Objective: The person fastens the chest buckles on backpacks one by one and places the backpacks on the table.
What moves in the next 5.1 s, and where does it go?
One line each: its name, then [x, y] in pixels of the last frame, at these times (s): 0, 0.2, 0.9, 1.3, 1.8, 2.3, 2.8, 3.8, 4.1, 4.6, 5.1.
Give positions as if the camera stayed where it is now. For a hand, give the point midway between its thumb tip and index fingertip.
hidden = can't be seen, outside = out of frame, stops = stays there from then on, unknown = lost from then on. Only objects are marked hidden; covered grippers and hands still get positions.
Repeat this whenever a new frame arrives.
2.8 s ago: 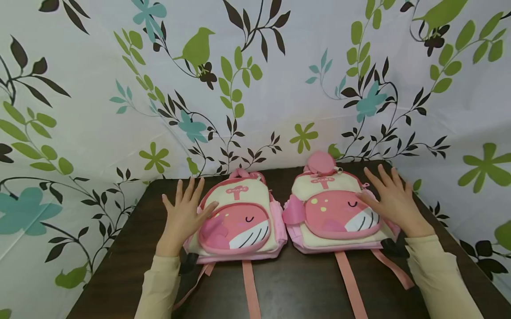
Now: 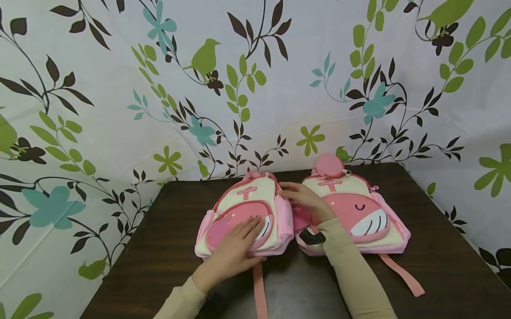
pink whale backpack: [245, 218] [252, 215] [264, 204] [250, 206] [236, 206] [232, 206] [228, 204] [220, 206] [223, 209] [239, 213] [239, 214]
left hand: [263, 244] [263, 237] [251, 218] [234, 210] [215, 198] [208, 196] [197, 193] [174, 194] [177, 202] [193, 225] [194, 241]
right hand: [277, 191] [281, 183] [285, 168] [263, 166] [241, 163] [248, 161] [253, 178] [242, 214] [246, 214] [257, 212] [257, 214]

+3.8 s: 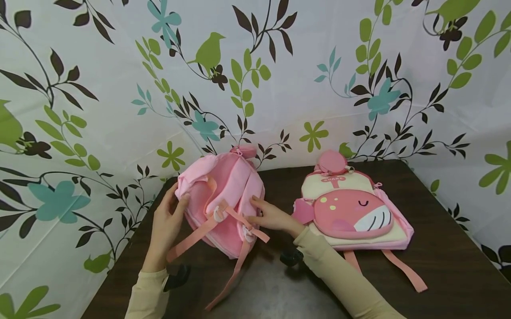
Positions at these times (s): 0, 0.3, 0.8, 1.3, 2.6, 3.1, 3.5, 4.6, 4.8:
pink whale backpack: [224, 202] [227, 205] [242, 208] stops
left hand: [179, 190] [181, 197] [197, 220] [198, 236] [227, 213] [252, 220] [250, 222] [239, 227] [238, 226]
right hand: [246, 210] [250, 209] [260, 207] [260, 210] unknown

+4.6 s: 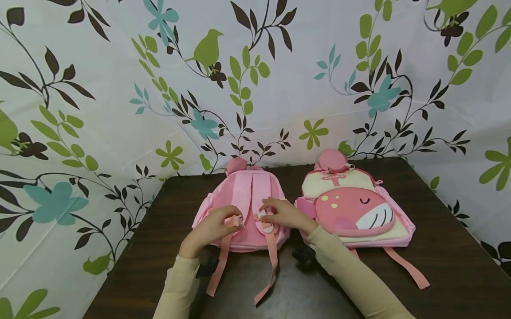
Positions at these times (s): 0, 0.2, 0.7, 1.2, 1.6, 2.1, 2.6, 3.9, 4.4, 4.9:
left hand: [239, 226] [238, 226] [236, 220] [236, 212] [236, 196] [236, 196] [246, 199] [251, 205] stops
right hand: [258, 217] [255, 217] [248, 220] [244, 221] [245, 222] [252, 204] [256, 199] [255, 205] stops

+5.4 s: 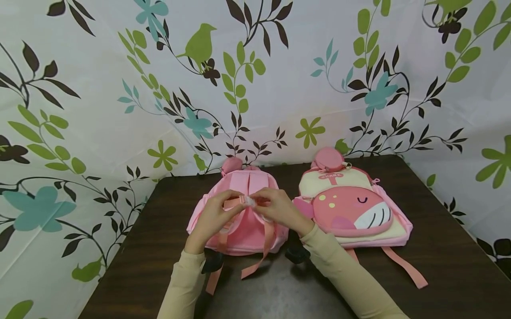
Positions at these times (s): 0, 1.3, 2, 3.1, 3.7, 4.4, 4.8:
left hand: [244, 203] [244, 205] [245, 204] [247, 204] [246, 206] [246, 216] [247, 224]
right hand: [248, 205] [247, 205] [250, 198] [251, 199] [250, 201] [248, 209] [248, 217]

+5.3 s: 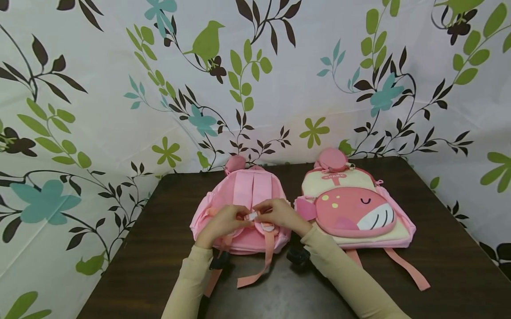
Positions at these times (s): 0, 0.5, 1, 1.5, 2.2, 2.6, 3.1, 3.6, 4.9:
left hand: [250, 224] [247, 216] [255, 203] [270, 205] [292, 180] [301, 172] [308, 178] [310, 188] [313, 196]
right hand: [251, 216] [252, 207] [271, 190] [307, 182] [336, 209] [338, 220] [326, 236] [327, 241] [329, 241]

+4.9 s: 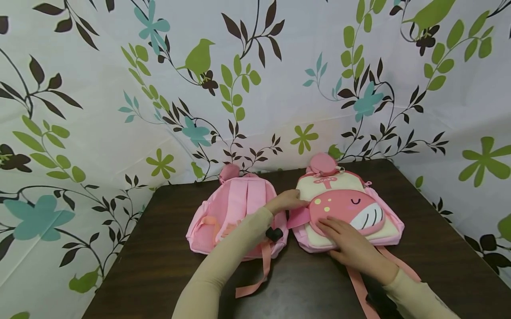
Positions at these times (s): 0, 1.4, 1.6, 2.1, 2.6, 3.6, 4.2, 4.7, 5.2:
pink whale backpack: [343, 210] [349, 204] [348, 203] [337, 200] [334, 201] [341, 202] [348, 203] [347, 200] [341, 200]
left hand: [305, 199] [306, 186] [303, 181] [303, 167] [314, 158] [335, 161] [342, 160] [335, 161] [323, 162]
right hand: [323, 241] [339, 223] [341, 219] [344, 213] [344, 210] [357, 197] [351, 182] [357, 178] [357, 176]

